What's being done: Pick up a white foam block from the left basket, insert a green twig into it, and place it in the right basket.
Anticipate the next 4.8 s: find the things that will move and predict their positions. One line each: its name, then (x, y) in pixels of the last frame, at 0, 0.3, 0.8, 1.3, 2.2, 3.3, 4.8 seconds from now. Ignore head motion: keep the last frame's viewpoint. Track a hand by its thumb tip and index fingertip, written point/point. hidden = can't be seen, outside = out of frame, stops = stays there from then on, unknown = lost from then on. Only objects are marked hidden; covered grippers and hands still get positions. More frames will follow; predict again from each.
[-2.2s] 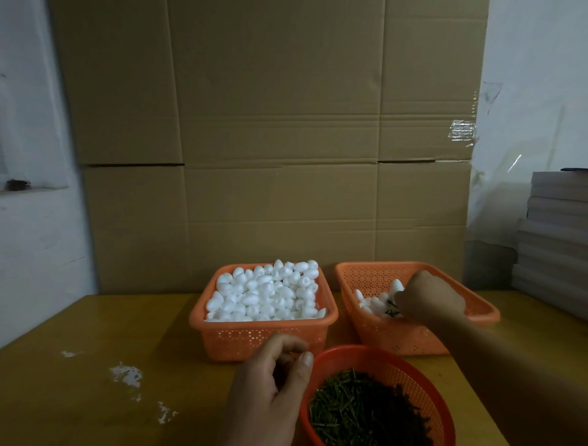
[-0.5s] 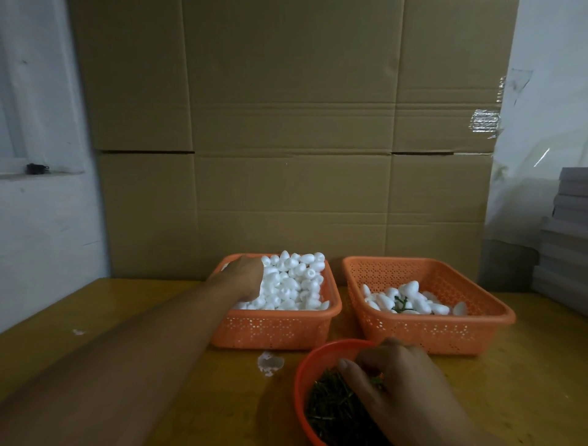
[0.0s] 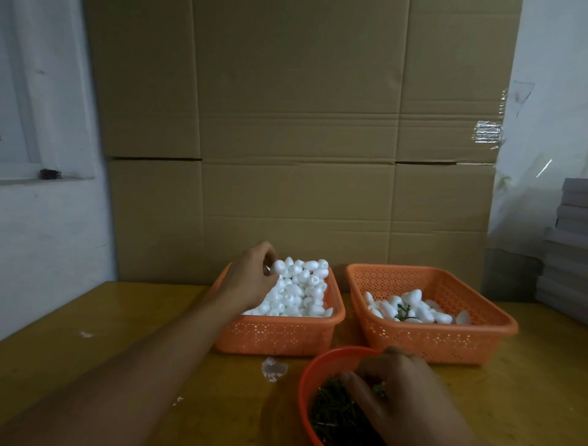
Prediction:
white foam block: (278, 267) (289, 283) (325, 348) (336, 355) (314, 338) (319, 346) (325, 340)
left hand: (275, 273)/(273, 264) (286, 292)/(296, 277) (333, 358)/(344, 332) (351, 376)/(348, 339) (309, 323)/(329, 341) (314, 329)/(328, 349) (332, 345)/(338, 348)
right hand: (337, 376)/(342, 379) (339, 394)/(330, 392) (340, 417)/(326, 379) (345, 418)/(334, 402) (347, 356)/(358, 363) (342, 363)/(339, 358) (327, 373)/(316, 376)

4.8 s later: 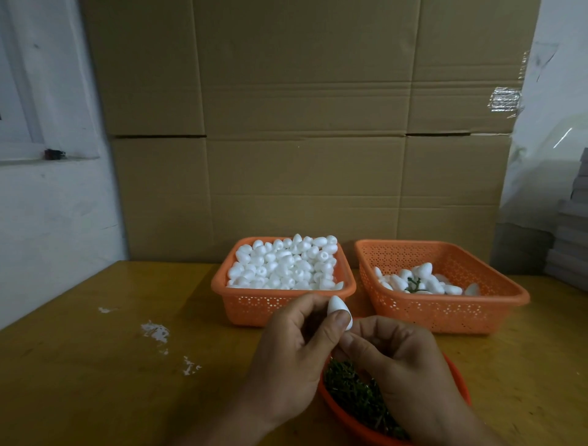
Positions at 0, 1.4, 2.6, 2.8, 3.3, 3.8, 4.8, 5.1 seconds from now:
white foam block: (339, 310) hidden (408, 275) stops
white foam block: hidden hidden hidden hidden hidden (315, 259) (351, 322) (348, 308)
left hand: (349, 313)/(354, 316) (356, 344)/(360, 326) (311, 268)/(312, 258) (297, 280)/(314, 257) (308, 277)/(311, 264) (318, 262)/(315, 258) (360, 342)/(369, 307) (356, 316)/(361, 301)
right hand: (344, 339)/(333, 343) (418, 273)/(425, 279) (369, 345)/(357, 324) (368, 347)/(356, 326) (372, 350)/(361, 332) (367, 355)/(356, 336) (355, 383)/(354, 374) (358, 375)/(351, 369)

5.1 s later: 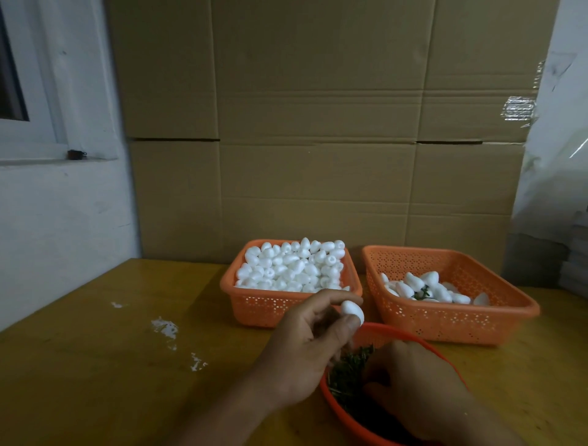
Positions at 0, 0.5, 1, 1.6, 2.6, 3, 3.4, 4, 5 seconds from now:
white foam block: (353, 312) (340, 304) (337, 303) (340, 309) (350, 314) (354, 302) (354, 302) (398, 276) hidden
green twig: hidden hidden (365, 312) (365, 315) (359, 322) hidden hidden hidden hidden
left hand: (360, 319)/(366, 305) (338, 294)/(356, 293) (332, 285)/(351, 308) (338, 289)/(354, 317) (357, 308)/(355, 310) (368, 319)/(368, 310) (363, 310)/(369, 315) (367, 339)/(364, 311) (361, 338)/(361, 339)
right hand: (361, 380)/(355, 374) (371, 350)/(365, 353) (359, 334)/(372, 325) (379, 324)/(404, 252) (360, 336)/(358, 317) (362, 335)/(350, 329) (362, 338)/(351, 333) (401, 289)/(399, 294) (427, 285)/(431, 304)

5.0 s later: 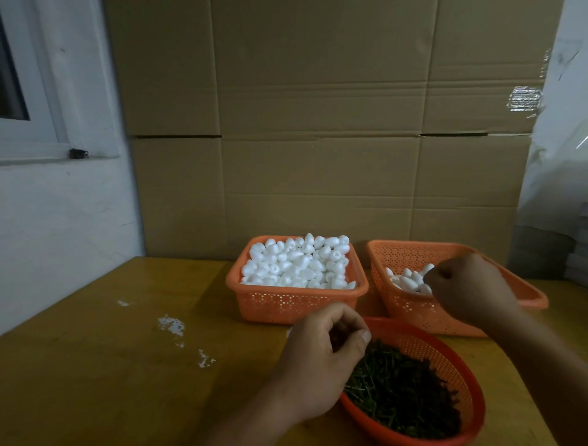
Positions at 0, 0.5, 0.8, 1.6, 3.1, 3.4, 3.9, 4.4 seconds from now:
white foam block: hidden hidden hidden hidden (357, 307) (345, 308) (345, 318) (339, 305)
left hand: (371, 332)/(370, 334) (313, 264)/(323, 265) (320, 272)/(327, 259) (316, 284)/(318, 272) (358, 304)/(369, 288) (352, 326)/(359, 296) (349, 311)/(349, 299) (344, 309)/(354, 308)
right hand: (434, 278)/(439, 298) (392, 338)/(373, 322) (393, 339)/(376, 325) (384, 344)/(371, 333) (369, 389)/(378, 378) (376, 389)/(372, 382) (361, 354)/(395, 373) (371, 336)/(376, 341)

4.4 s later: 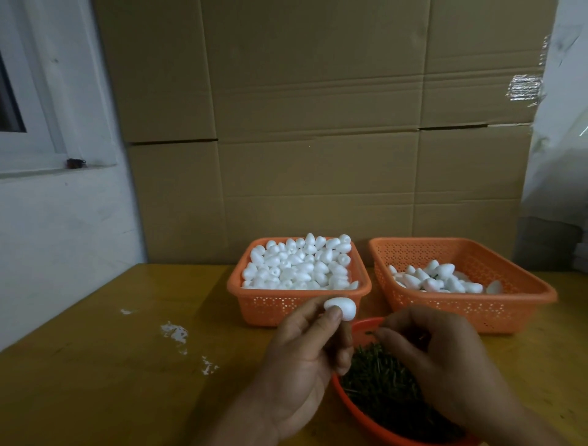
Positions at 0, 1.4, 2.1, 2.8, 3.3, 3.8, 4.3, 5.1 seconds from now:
white foam block: (341, 308) (352, 321) (350, 318) (357, 298) (430, 245) hidden hidden hidden
left hand: (346, 312)/(356, 310) (347, 306)/(365, 323) (364, 316)/(361, 333) (355, 315)/(363, 315) (362, 327)/(363, 343) (361, 328)/(359, 352) (353, 330)/(341, 351) (290, 274)/(287, 258)
right hand: (375, 338)/(380, 343) (359, 347)/(361, 339) (356, 347)/(355, 350) (361, 322)/(354, 330) (432, 254)/(431, 256) (431, 282)/(452, 288) (406, 299)/(398, 271) (389, 338)/(381, 325)

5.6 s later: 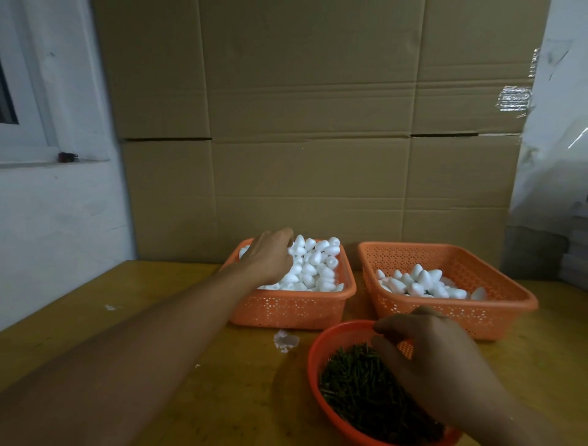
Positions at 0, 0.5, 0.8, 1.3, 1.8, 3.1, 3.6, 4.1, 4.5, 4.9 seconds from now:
white foam block: hidden (301, 275) (312, 315) (320, 324) (326, 315) (314, 315) (312, 319) (310, 323) (311, 325) (316, 331)
green twig: hidden hidden hidden hidden hidden (365, 298) (347, 309) (327, 321) (324, 324) (328, 334)
left hand: (283, 251)/(287, 249) (300, 283)/(307, 273) (310, 328)/(321, 314) (326, 326)/(331, 300) (331, 335)/(339, 309) (313, 307)/(321, 321) (308, 296)/(327, 325) (303, 295)/(324, 339) (304, 294)/(322, 340) (314, 309)/(326, 338)
right hand: (367, 338)/(361, 322) (366, 340)/(358, 326) (362, 344)/(356, 324) (358, 363)/(345, 351) (342, 398)/(350, 376) (376, 309)/(360, 280) (364, 316)/(353, 309) (343, 336)/(339, 327) (327, 342)/(333, 327) (317, 346)/(330, 339)

